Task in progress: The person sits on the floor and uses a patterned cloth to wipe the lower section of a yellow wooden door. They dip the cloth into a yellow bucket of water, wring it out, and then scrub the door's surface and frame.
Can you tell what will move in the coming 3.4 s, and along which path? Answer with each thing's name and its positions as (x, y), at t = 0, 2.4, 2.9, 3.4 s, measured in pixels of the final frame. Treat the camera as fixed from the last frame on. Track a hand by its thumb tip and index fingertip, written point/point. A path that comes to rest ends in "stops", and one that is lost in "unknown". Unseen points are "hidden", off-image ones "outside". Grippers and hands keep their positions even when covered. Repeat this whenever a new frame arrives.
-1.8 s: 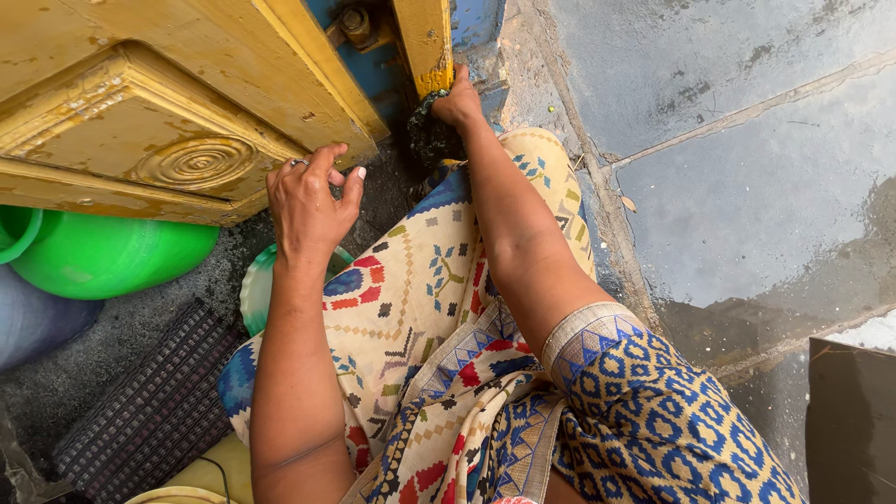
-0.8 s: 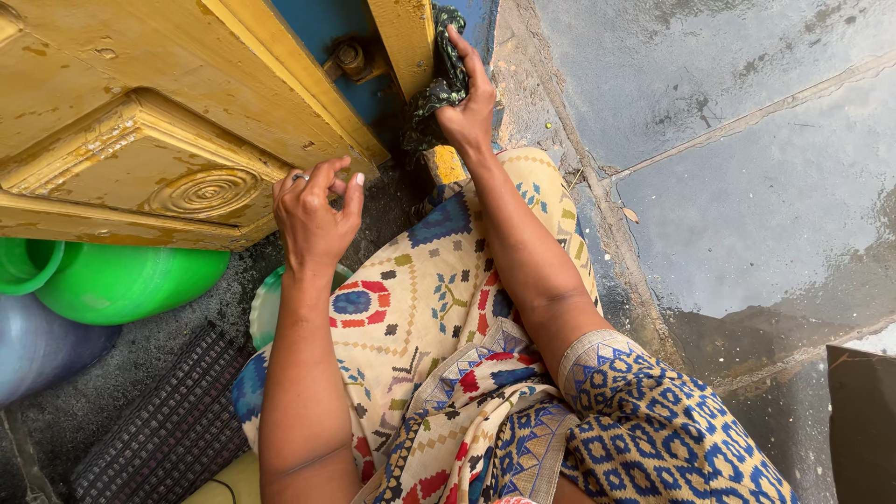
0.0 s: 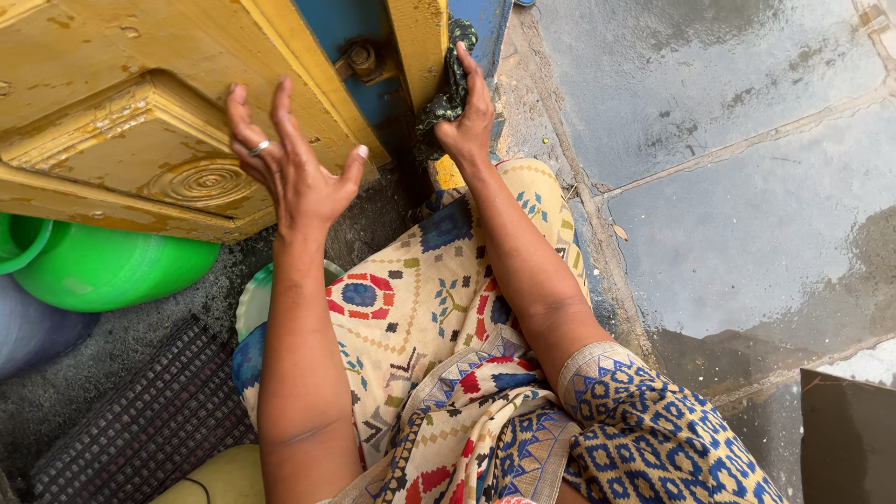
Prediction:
dark green patterned cloth: (447, 95) (398, 47) (394, 53) (375, 23)
left hand: (356, 151)/(276, 80) (330, 127)/(324, 106) (330, 146)/(267, 103) (342, 168)/(262, 98)
right hand: (455, 116)/(458, 47) (414, 34)/outside (425, 36)/outside outside

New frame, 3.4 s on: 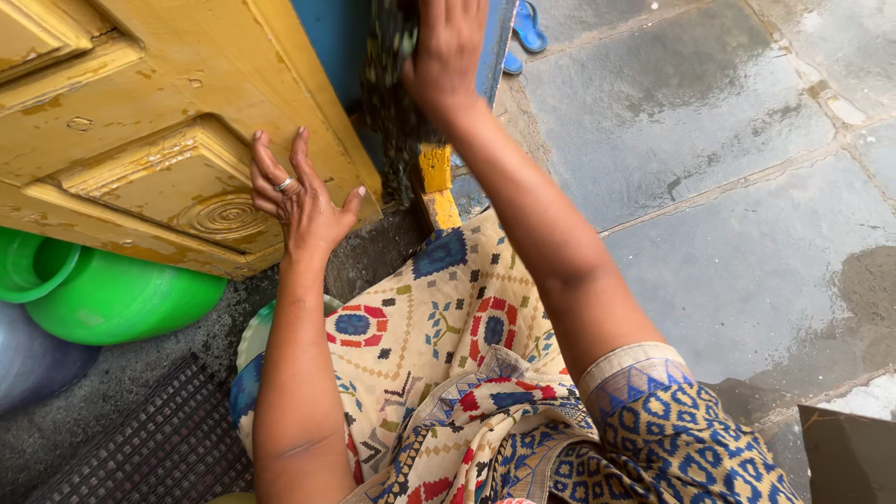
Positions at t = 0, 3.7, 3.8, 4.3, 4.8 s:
left hand: (357, 193)/(297, 130) (301, 166)/(294, 167) stops

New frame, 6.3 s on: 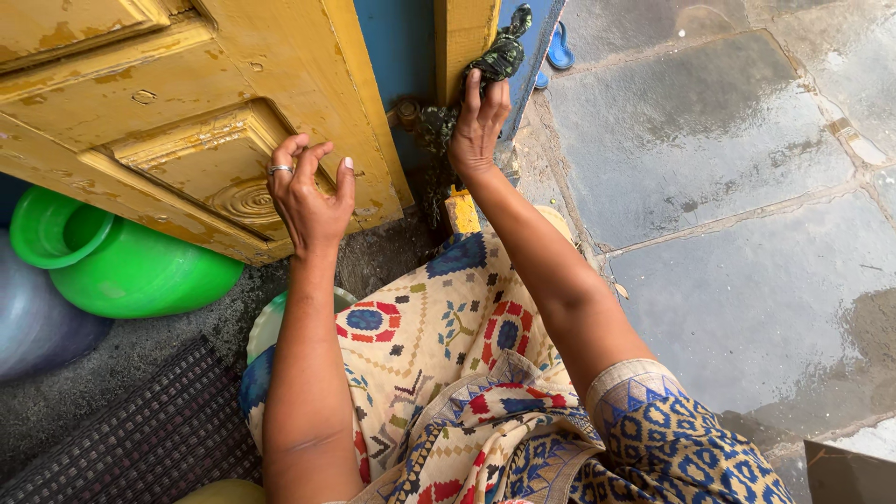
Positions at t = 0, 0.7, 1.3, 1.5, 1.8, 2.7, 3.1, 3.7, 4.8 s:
dark green patterned cloth: (473, 87) (426, 81) (460, 70) (425, 78) (430, 92) (462, 106) (448, 158) (444, 180) (449, 164)
left hand: (345, 163)/(327, 152) (346, 162)/(329, 147) (348, 166)/(333, 150) (351, 167)/(334, 149) (352, 172)/(337, 151) (355, 170)/(339, 148) (356, 163)/(337, 145) (350, 118)/(306, 89) (368, 114)/(300, 78)
right hand: (476, 108)/(476, 72) (464, 27)/outside (466, 105)/(442, 60) (461, 49)/outside (456, 43)/(444, 3) (451, 155)/(439, 113) (475, 153)/(480, 97) (454, 169)/(470, 124) (451, 169)/(472, 119)

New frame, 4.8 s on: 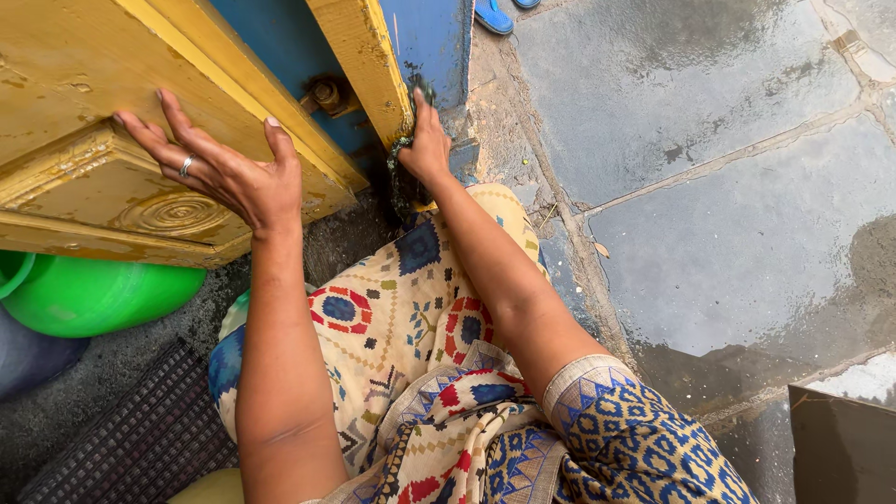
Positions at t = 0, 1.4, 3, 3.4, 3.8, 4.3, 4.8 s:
dark green patterned cloth: (403, 146) (404, 147) (427, 90) (435, 57) (438, 25) (438, 36) (432, 63)
left hand: (268, 125)/(164, 102) (257, 144)/(151, 103) (268, 147)/(153, 105) (268, 151)/(154, 113) (273, 150)/(156, 112) (271, 153)/(157, 112) (274, 160)/(158, 113)
right hand: (406, 151)/(422, 92) (413, 143)/(420, 87) (422, 22)/outside (443, 99)/(412, 61) (437, 59)/(426, 10) (444, 19)/outside (447, 24)/outside

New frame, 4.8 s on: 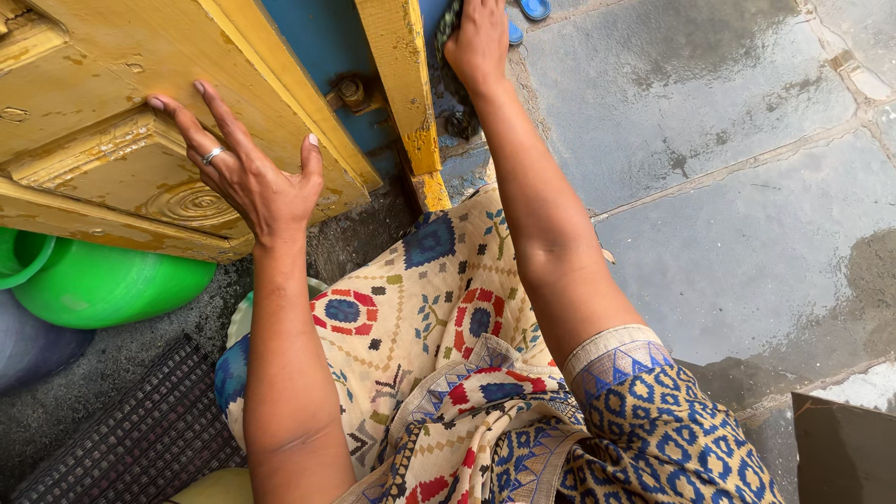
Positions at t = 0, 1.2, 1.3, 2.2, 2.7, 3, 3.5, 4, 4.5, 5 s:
dark green patterned cloth: (451, 67) (436, 49) (434, 47) (446, 77) (454, 93) (454, 124) (438, 114) (433, 145) stops
left hand: (302, 150)/(200, 98) (303, 150)/(207, 93) (303, 149)/(207, 93) (304, 150)/(212, 94) (304, 155)/(217, 98) (305, 148)/(221, 95) (437, 330)/(439, 274) (492, 404)/(536, 381) (500, 415)/(526, 390) (496, 412)/(531, 391)

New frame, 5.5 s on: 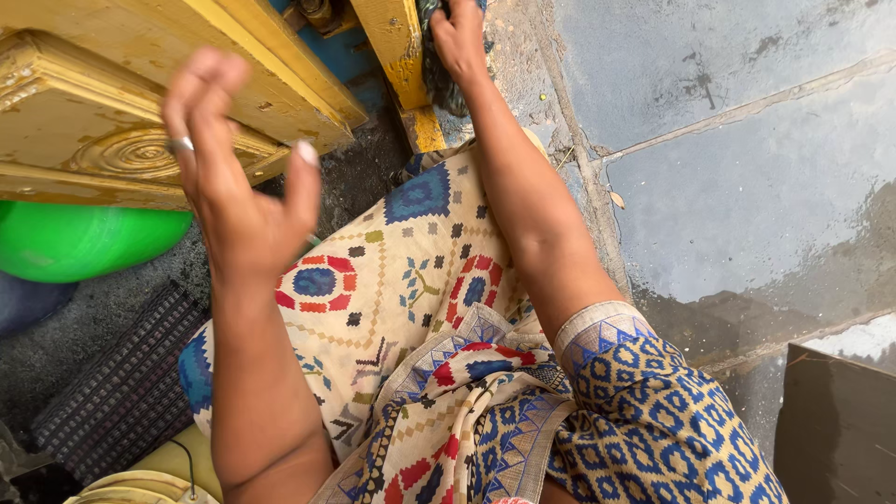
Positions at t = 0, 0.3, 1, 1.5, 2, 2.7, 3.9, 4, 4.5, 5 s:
dark green patterned cloth: (437, 63) (434, 33) (441, 48) (439, 69) (449, 34) (454, 38) (449, 10) (450, 7) (451, 20) outside
left hand: (294, 149)/(236, 77) (248, 124)/(137, 57) (266, 132)/(157, 52) (266, 132)/(156, 56) (266, 132)/(156, 57) (267, 139)/(153, 62) (272, 137)/(160, 62) (271, 137)/(159, 64) (271, 138)/(157, 61) (277, 138)/(156, 49)
right hand: (440, 10)/outside outside (450, 18)/outside (449, 29)/(449, 13) outside (470, 19)/outside (454, 5)/outside outside (459, 16)/outside outside

